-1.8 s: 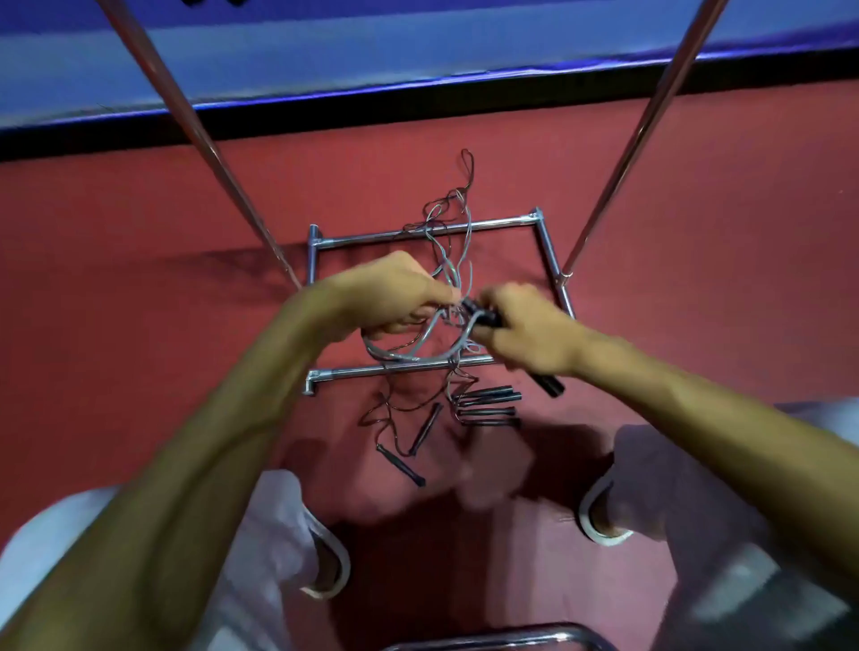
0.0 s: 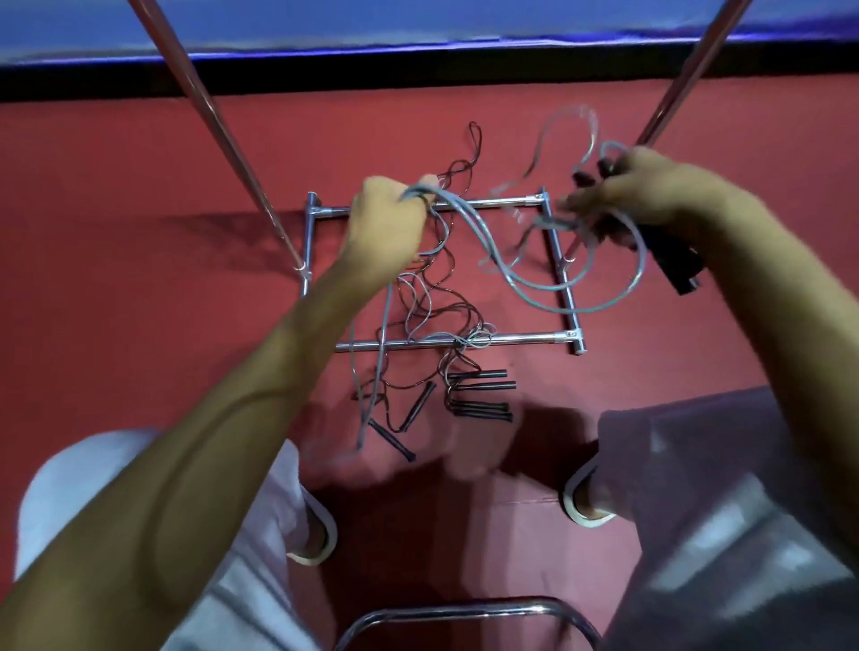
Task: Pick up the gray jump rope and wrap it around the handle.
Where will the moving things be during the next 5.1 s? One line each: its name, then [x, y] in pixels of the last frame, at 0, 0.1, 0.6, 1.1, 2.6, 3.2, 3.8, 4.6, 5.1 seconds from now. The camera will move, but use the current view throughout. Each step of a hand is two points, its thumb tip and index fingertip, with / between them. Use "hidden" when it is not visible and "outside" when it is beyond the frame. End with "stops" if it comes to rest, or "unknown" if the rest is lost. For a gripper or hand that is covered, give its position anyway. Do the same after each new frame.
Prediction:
gray jump rope with black handles: [564, 255] [545, 262] [542, 253] [453, 264] [438, 289] [441, 201] [415, 266] [463, 278] [464, 267]
left hand: [440, 177]/[428, 223] [430, 159]/[412, 200] [490, 215]/[482, 251] [465, 270]/[464, 291] [446, 274]/[411, 293] [396, 181]/[406, 212] [370, 227]/[359, 254] [443, 229]/[418, 279] [458, 202]/[419, 251]
right hand: [563, 202]/[583, 203] [573, 251]/[595, 257] [513, 183]/[500, 218] [434, 239]/[458, 313] [455, 264]/[479, 265] [470, 208]/[465, 224] [424, 300]/[436, 305] [459, 246]/[452, 277] [462, 223]/[465, 258]

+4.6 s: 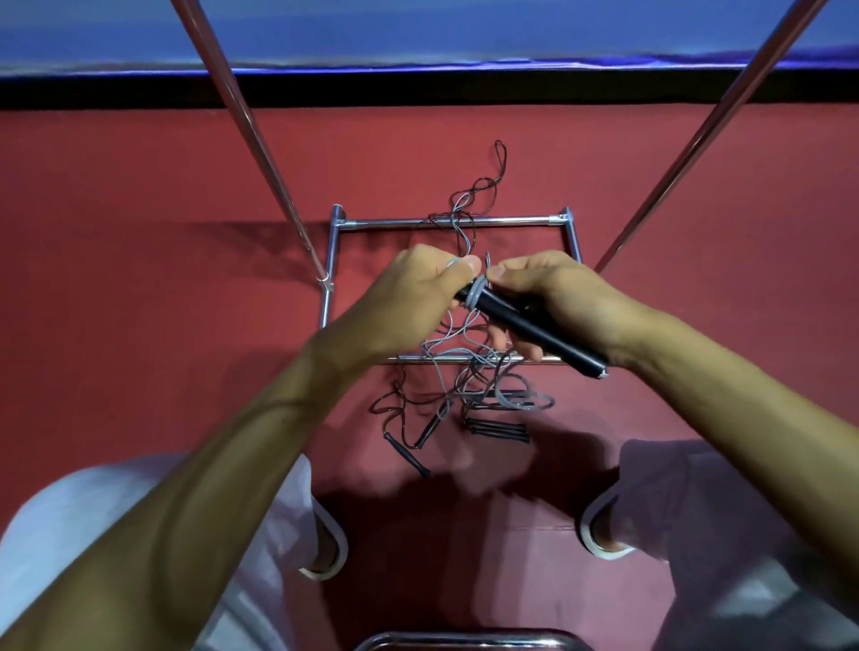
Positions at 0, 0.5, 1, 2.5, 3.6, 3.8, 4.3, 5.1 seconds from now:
gray jump rope with black handles: [494, 306] [495, 295] [495, 257] [395, 247] [472, 327] [477, 317] [474, 312] [496, 295]
left hand: [475, 256]/[448, 305] [493, 231]/[452, 278] [460, 233]/[429, 272] [382, 284]/[364, 274] [462, 276]/[417, 295] [459, 263]/[422, 304] [464, 260]/[426, 306] [466, 259]/[432, 289]
right hand: [491, 273]/[482, 304] [494, 251]/[497, 286] [488, 271]/[519, 278] [471, 286]/[458, 313] [482, 313]/[511, 331] [483, 294]/[481, 319] [464, 277]/[467, 297] [482, 262]/[519, 305]

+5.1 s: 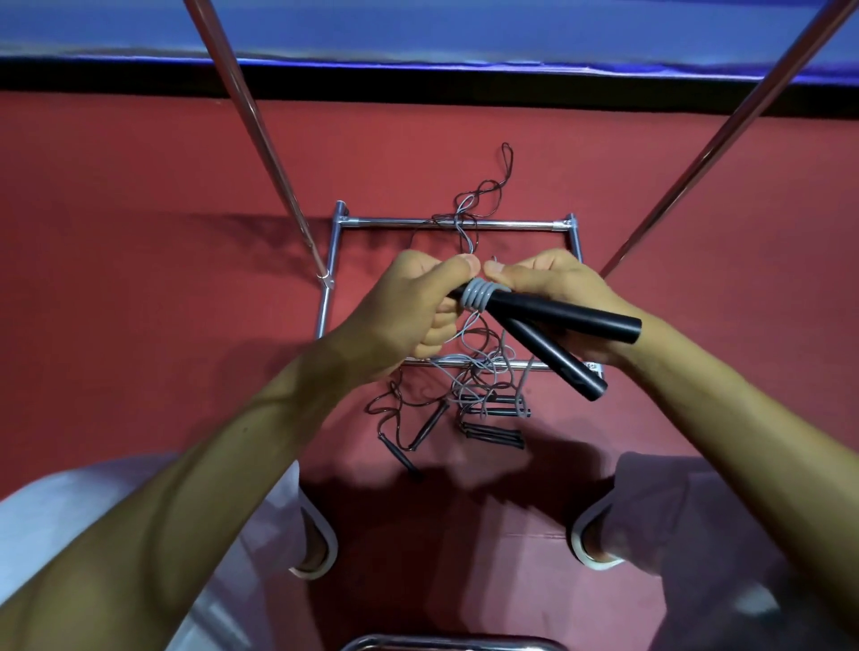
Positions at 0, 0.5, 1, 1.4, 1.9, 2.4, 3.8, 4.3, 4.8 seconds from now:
gray jump rope with black handles: [497, 303] [409, 238] [388, 231] [385, 231] [386, 245] [391, 246] [452, 326] [485, 318] [497, 322]
left hand: [468, 265]/[432, 296] [385, 259]/[369, 269] [373, 264]/[348, 257] [369, 272]/[347, 256] [366, 282]/[346, 267] [371, 283]/[352, 272] [425, 268]/[402, 298] [457, 288]/[427, 297] [477, 273]/[444, 309]
right hand: [484, 269]/[519, 315] [491, 290]/[504, 281] [493, 283]/[486, 302] [493, 267]/[497, 281] [491, 276]/[488, 301] [488, 271]/[485, 296] [491, 341]/[493, 333] [499, 292]/[535, 323] [492, 296]/[518, 320]

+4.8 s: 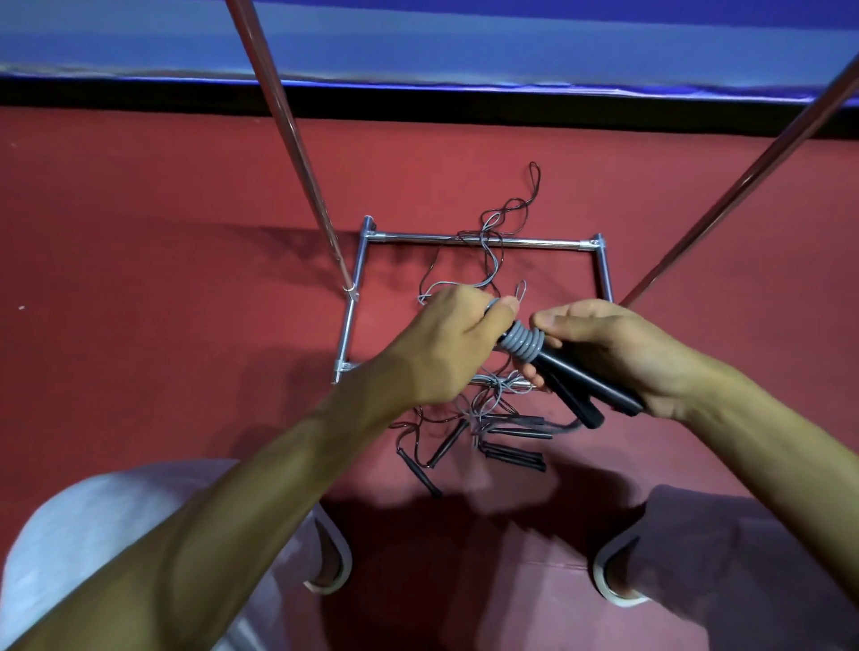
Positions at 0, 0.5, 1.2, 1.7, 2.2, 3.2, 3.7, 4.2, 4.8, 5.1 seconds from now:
gray jump rope with black handles: [532, 349] [524, 325] [491, 286] [454, 262] [444, 260] [446, 266] [432, 271] [495, 304] [506, 351] [522, 347]
left hand: [512, 298]/[479, 334] [510, 274]/[481, 318] [467, 282]/[437, 308] [433, 289]/[410, 300] [424, 282]/[406, 294] [420, 289]/[406, 294] [404, 301]/[395, 297] [456, 253]/[444, 303] [478, 298]/[442, 318] [500, 305]/[463, 331]
right hand: [527, 323]/[554, 348] [520, 289]/[537, 326] [506, 313]/[525, 344] [542, 294]/[540, 325] [553, 294]/[553, 293] [547, 288]/[542, 313] [507, 316]/[542, 348] [529, 296]/[554, 321] [543, 340]/[550, 350] [529, 316]/[550, 341]

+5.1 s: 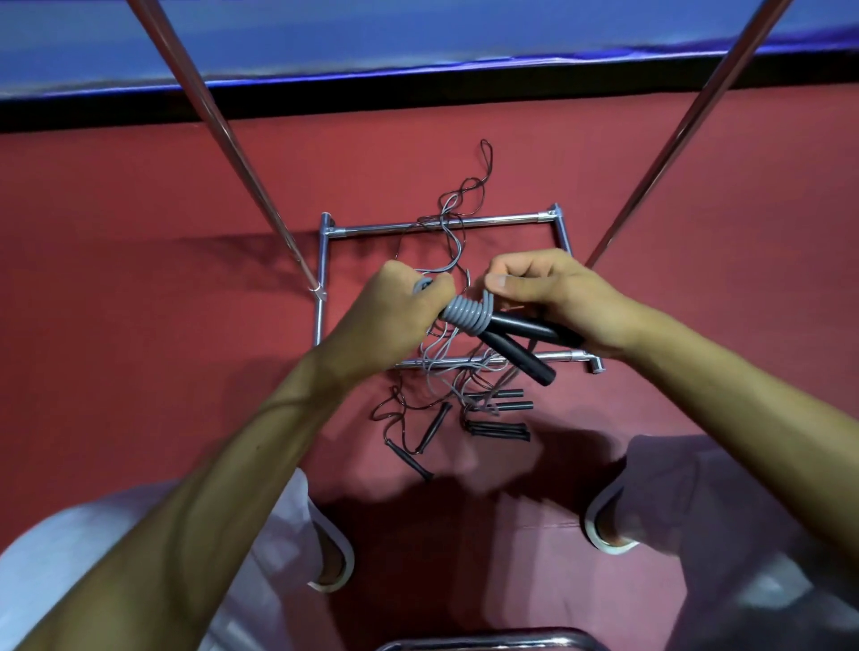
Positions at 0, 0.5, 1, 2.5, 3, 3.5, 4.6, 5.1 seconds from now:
gray jump rope with black handles: [478, 319] [469, 307] [471, 320] [484, 310] [476, 298] [407, 268] [413, 286] [469, 319]
left hand: [452, 282]/[419, 312] [440, 262]/[412, 313] [444, 282]/[422, 329] [515, 318]/[465, 306] [496, 300]/[462, 305] [401, 231]/[377, 282] [405, 250]/[407, 310] [463, 292]/[418, 334]
right hand: [481, 288]/[504, 310] [475, 266]/[510, 308] [475, 274]/[513, 301] unknown

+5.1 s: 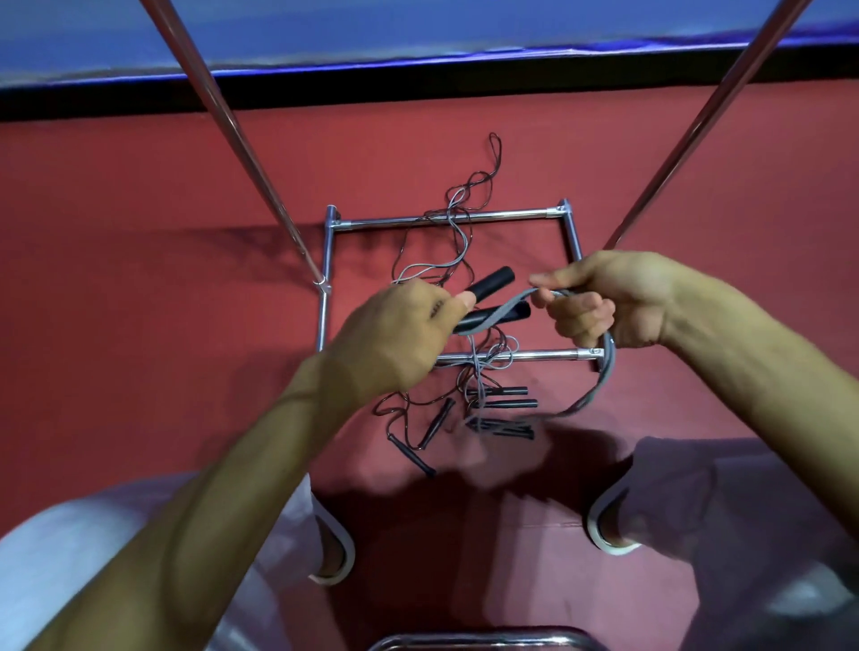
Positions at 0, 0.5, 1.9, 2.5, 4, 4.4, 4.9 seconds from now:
gray jump rope with black handles: [476, 317] [491, 346] [469, 299] [467, 299] [419, 255] [419, 261] [424, 264]
left hand: [470, 290]/[424, 332] [509, 366]/[449, 361] [481, 302]/[450, 311] [484, 297]/[455, 327] [434, 225]/[442, 278] [432, 231]/[427, 279] [439, 231]/[440, 280]
right hand: [531, 286]/[546, 299] [498, 295]/[510, 309] [474, 331]/[500, 349] [520, 218]/[499, 289] [504, 283]/[500, 309] [497, 289]/[489, 268] [523, 269]/[532, 290]

